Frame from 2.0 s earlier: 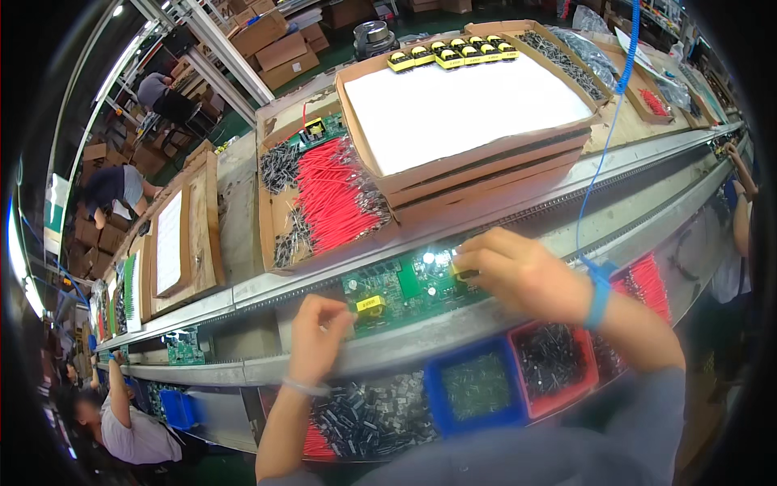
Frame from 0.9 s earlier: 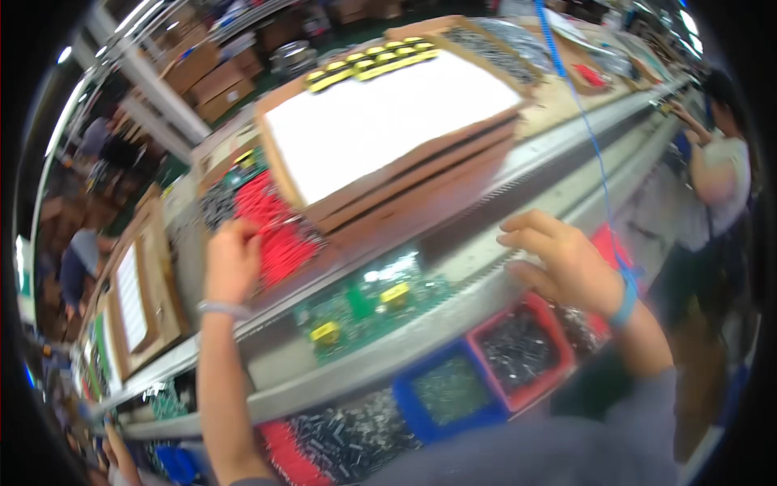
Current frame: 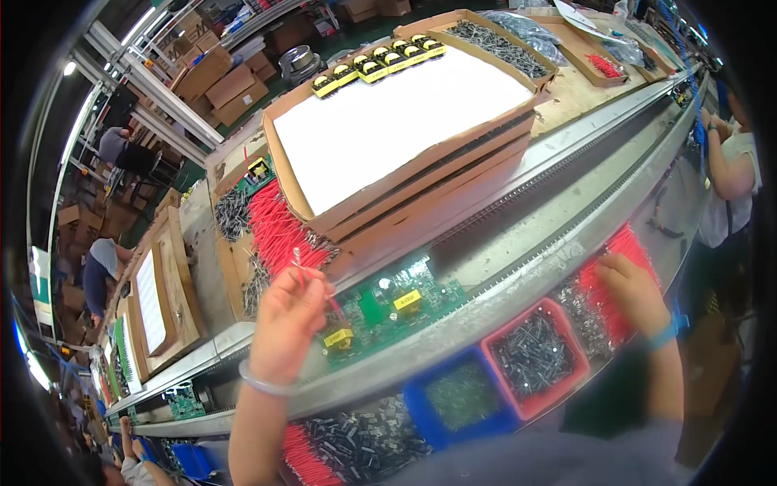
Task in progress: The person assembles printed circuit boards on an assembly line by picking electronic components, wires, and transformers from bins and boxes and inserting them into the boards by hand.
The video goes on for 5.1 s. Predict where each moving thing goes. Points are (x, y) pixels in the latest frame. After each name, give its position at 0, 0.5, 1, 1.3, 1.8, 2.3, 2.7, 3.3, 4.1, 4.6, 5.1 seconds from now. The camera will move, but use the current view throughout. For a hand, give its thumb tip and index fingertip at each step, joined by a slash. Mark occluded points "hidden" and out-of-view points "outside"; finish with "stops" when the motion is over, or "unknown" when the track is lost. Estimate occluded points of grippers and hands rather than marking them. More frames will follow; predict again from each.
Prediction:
red wire with metal terminal: (330, 299) (370, 273) (375, 269) (376, 269) (383, 267) stops
red wire with metal terminal: (300, 267) (327, 266) (336, 262) (337, 262) (351, 257) (324, 292) (291, 299) (299, 317) (315, 310) (328, 307) (328, 307)
red wire with metal terminal: hidden hidden (600, 257) (602, 257) (583, 267) (424, 239) (430, 244) (392, 259) (362, 254) stops
red wire with metal terminal: hidden hidden hidden hidden hidden hidden hidden hidden hidden (342, 299) (332, 319)
left hand: (318, 279)/(318, 274) (365, 273)/(355, 272) (372, 271)/(363, 270) (372, 271)/(363, 270) (381, 268)/(372, 267) (329, 303)/(328, 294) (296, 320)/(303, 309) (314, 320)/(308, 316) (321, 313)/(314, 311) (302, 374)/(290, 365) (302, 459)/(298, 455)
right hand: (609, 286)/(602, 274) (600, 282)/(606, 275) (595, 282)/(604, 271) (596, 281)/(605, 270) (572, 288)/(578, 277) (428, 253)/(434, 244) (434, 253)/(439, 243) (413, 264)/(413, 254) (393, 311)/(393, 299) (353, 297)/(360, 286) (352, 306)/(357, 292)

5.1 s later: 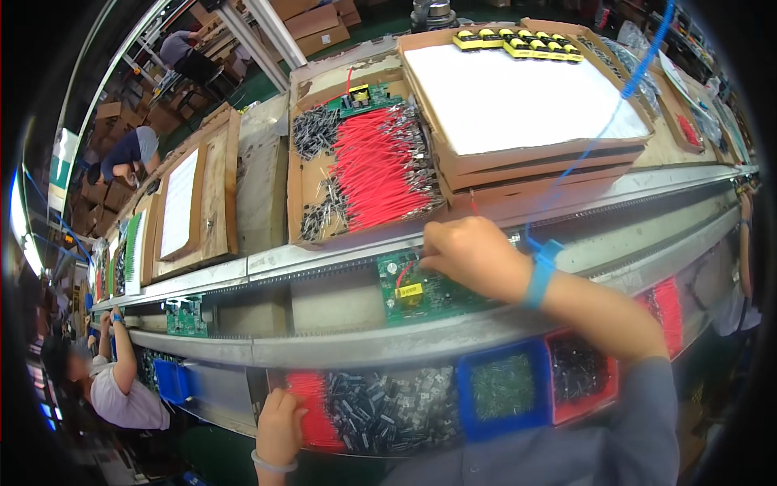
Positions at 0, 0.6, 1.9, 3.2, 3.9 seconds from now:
red wire with metal terminal: hidden (291, 379) (366, 294) (378, 302) (369, 295)
left hand: (302, 411)/(300, 407) (287, 375)/(289, 364) (353, 306)/(372, 292) (368, 318)/(377, 304) (361, 309)/(357, 271)
right hand: (426, 264)/(436, 251) (664, 292)/(666, 281) (587, 279)/(588, 250) (485, 275)/(481, 245) (478, 272)/(476, 256)

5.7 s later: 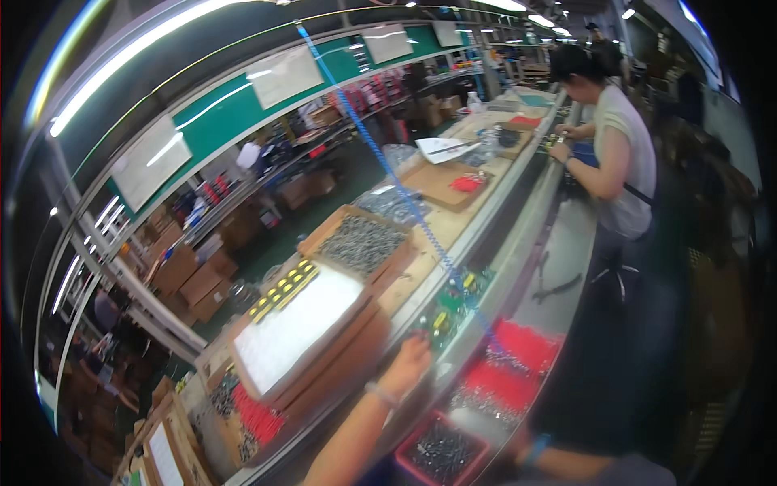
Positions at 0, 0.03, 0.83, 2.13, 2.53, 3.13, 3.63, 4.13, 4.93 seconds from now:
left hand: (428, 354)/(421, 338) (431, 345)/(423, 329) (227, 433)/(324, 426) (284, 480)/(369, 462) outside/(317, 472) (303, 485)/(385, 455) (304, 475)/(379, 435) (320, 469)/(401, 420) (302, 471)/(372, 421)
right hand: (509, 443)/(515, 416) (507, 446)/(514, 419) (489, 463)/(491, 435) (539, 465)/(531, 434) (529, 479)/(516, 448) (521, 461)/(516, 458) (520, 464)/(512, 460) (532, 446)/(524, 444) (529, 451)/(520, 449)

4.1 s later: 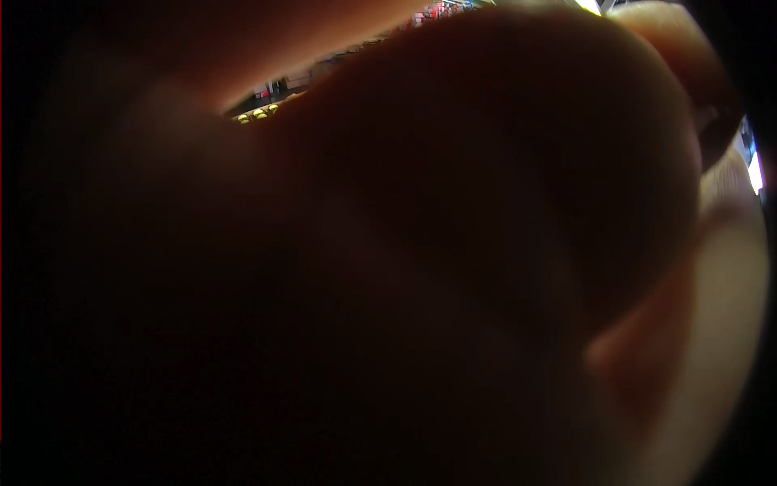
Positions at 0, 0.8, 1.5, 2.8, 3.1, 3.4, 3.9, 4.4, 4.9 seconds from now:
left hand: (175, 307)/(362, 255) (149, 304)/(305, 243) (142, 295)/(286, 225) (132, 242)/(259, 182) (127, 256)/(244, 193) (110, 232)/(224, 168) (98, 213)/(207, 154) (121, 240)/(216, 190) (109, 250)/(209, 203)
right hand: (436, 408)/(427, 402) (431, 412)/(422, 407) (429, 410)/(420, 404) (434, 445)/(419, 405) (417, 429)/(418, 420) (419, 424)/(421, 416) (440, 403)/(431, 402) (433, 404)/(424, 401) (410, 427)/(449, 396)

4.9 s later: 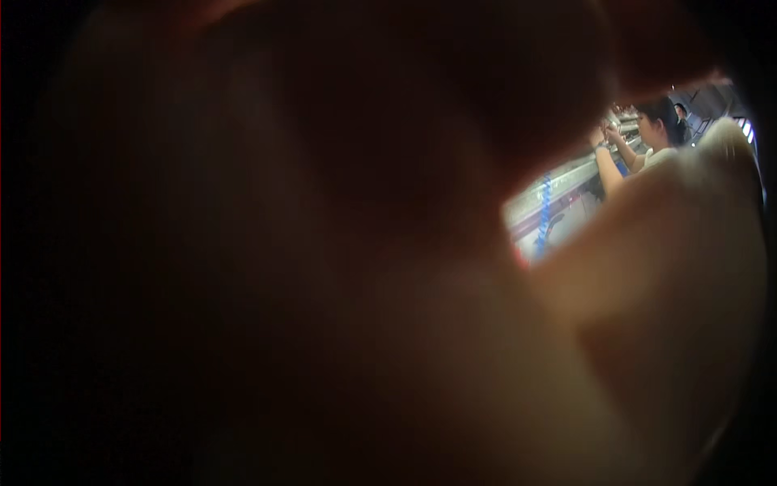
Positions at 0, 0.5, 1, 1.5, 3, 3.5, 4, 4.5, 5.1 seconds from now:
green circuit board: hidden hidden (75, 370) hidden (95, 373) (101, 373) (133, 355) (194, 318) (230, 308)
small black leaded component: hidden hidden hidden hidden hidden hidden hidden (170, 245) (201, 284)
left hand: (164, 196)/(303, 151) (32, 212)/(159, 131) (111, 326)/(124, 310) (141, 334)/(148, 326) (88, 377)/(80, 381) (101, 382)/(90, 381) (151, 388)/(130, 362) (232, 369)/(208, 320) (161, 261)/(159, 260)
right hand: (433, 406)/(471, 377) (440, 366)/(461, 339) (476, 369)/(482, 348) (480, 243)/(482, 232) unknown

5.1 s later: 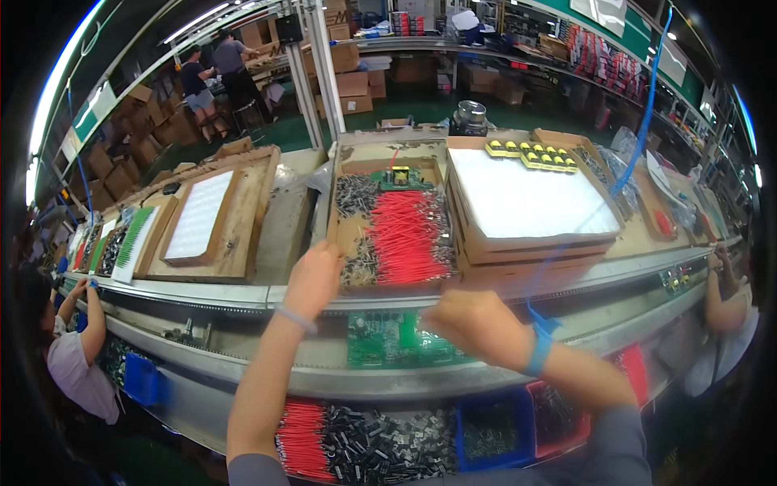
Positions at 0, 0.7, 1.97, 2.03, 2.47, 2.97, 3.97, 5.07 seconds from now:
small black leaded component: (424, 321) (426, 340) (431, 343) (432, 344) (432, 341) (431, 341) stops
small black leaded component: hidden (348, 249) (344, 343) (342, 350) (353, 344) (353, 343) (364, 344) (364, 345)
left hand: (343, 265)/(339, 261) (346, 255)/(343, 251) (341, 346)/(341, 340) (341, 356)/(340, 350) (350, 347)/(347, 344) (353, 349)/(351, 345) (362, 354)/(365, 348) (358, 370)/(366, 351)
right hand: (430, 329)/(428, 318) (434, 348)/(430, 342) (449, 360)/(443, 353) (452, 359)/(445, 352) (449, 359)/(444, 353) (448, 359)/(443, 353) (446, 359)/(444, 354) (445, 354)/(437, 346)

